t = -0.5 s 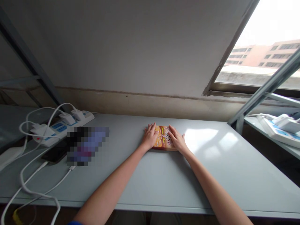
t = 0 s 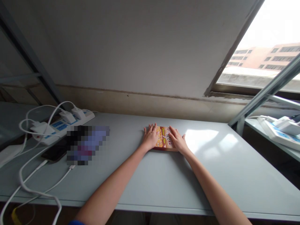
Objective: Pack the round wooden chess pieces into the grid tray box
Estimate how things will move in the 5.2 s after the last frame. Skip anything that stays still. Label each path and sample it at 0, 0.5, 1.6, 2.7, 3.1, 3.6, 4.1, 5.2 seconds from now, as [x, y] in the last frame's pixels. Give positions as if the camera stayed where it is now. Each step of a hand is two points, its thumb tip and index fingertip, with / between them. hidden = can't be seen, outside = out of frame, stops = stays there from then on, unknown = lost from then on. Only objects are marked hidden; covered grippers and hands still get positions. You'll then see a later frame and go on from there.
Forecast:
printed red and yellow box lid: [164, 138] [164, 138] [131, 125] [133, 126] stops
round wooden chess piece: hidden hidden hidden hidden [175, 133] [184, 135] hidden hidden
left hand: [157, 131]/[155, 124] [156, 129]/[151, 126] [150, 128]/[152, 124] [150, 131]/[155, 124] [151, 130]/[156, 124] stops
right hand: [169, 133]/[168, 126] [169, 132]/[169, 126] [179, 129]/[175, 125] [182, 129]/[180, 127] [174, 133]/[173, 133] [182, 134]/[182, 132] [175, 141]/[172, 137] [177, 147]/[176, 143]

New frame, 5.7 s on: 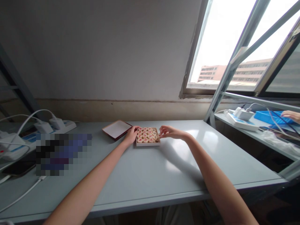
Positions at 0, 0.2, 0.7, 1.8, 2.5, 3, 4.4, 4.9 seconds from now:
round wooden chess piece: [160, 135] [170, 139] hidden [185, 135] stops
round wooden chess piece: hidden hidden hidden [154, 132] [179, 127] stops
round wooden chess piece: hidden hidden hidden hidden hidden [156, 136] hidden [179, 130]
right hand: [161, 138]/[162, 135] [167, 138]/[172, 138] [161, 132]/[159, 126] [156, 134]/[152, 132] [164, 133]/[158, 129] [156, 137]/[155, 136] [175, 132]/[174, 130] [157, 146]/[153, 143]

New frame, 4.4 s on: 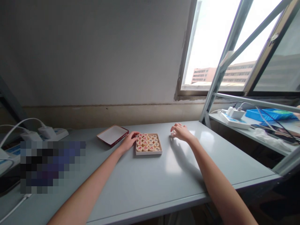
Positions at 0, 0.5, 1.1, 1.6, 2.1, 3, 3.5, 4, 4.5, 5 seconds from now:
square chess tray box: [149, 144] [148, 145] [148, 145] [149, 145] [152, 149] stops
round wooden chess piece: hidden hidden hidden hidden [151, 136] [173, 130] [173, 130] [173, 130] hidden hidden
round wooden chess piece: hidden hidden hidden hidden hidden [148, 142] [174, 132] [176, 132] hidden hidden
round wooden chess piece: hidden hidden hidden hidden hidden hidden hidden [148, 147] [172, 136] hidden
right hand: [172, 134]/[170, 133] [154, 150]/[150, 146] [167, 133]/[163, 128] [167, 130]/[162, 125] [152, 136]/[152, 134] [152, 145]/[147, 142] [173, 132]/[172, 131] [152, 150]/[146, 147] [171, 136]/[171, 135] [172, 131]/[170, 129]

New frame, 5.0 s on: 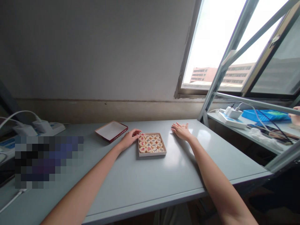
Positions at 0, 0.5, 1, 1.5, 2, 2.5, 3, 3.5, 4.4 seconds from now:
round wooden chess piece: hidden [148, 147] [176, 136] hidden hidden hidden hidden hidden hidden
round wooden chess piece: hidden hidden hidden hidden [144, 136] [156, 129] [163, 128] [171, 128] hidden
right hand: [172, 129]/[169, 126] [151, 151]/[146, 148] [176, 137]/[173, 134] [165, 133]/[162, 131] [146, 138]/[142, 135] [156, 130]/[155, 129] [156, 134]/[151, 130] [149, 144]/[142, 142] [170, 130]/[167, 126]

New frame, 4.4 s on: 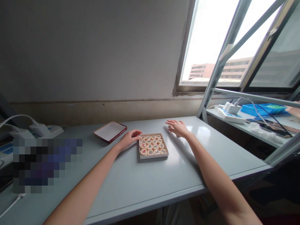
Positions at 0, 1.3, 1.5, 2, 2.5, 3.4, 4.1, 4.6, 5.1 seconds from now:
round wooden chess piece: hidden [144, 152] [144, 152] [144, 152] [144, 152] [157, 135] hidden hidden hidden
right hand: [169, 128]/[166, 124] [174, 132]/[171, 129] [162, 137]/[158, 133] [174, 132]/[173, 130] [173, 129]/[172, 128] [158, 140]/[156, 136] [167, 134]/[164, 133] [156, 137]/[154, 135] [157, 138]/[157, 137]

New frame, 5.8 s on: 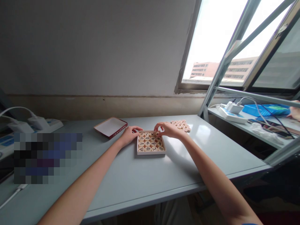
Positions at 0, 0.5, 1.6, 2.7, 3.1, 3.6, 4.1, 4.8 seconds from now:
round wooden chess piece: hidden hidden [158, 141] [168, 129] hidden hidden hidden hidden
round wooden chess piece: hidden hidden hidden [160, 145] [160, 145] [159, 144] [171, 132] hidden
right hand: [157, 135]/[155, 133] [158, 137]/[158, 135] [164, 124]/[160, 122] [168, 126]/[170, 127] [169, 124]/[171, 124] [161, 148]/[157, 144] [169, 131]/[171, 130] [162, 152]/[158, 148]

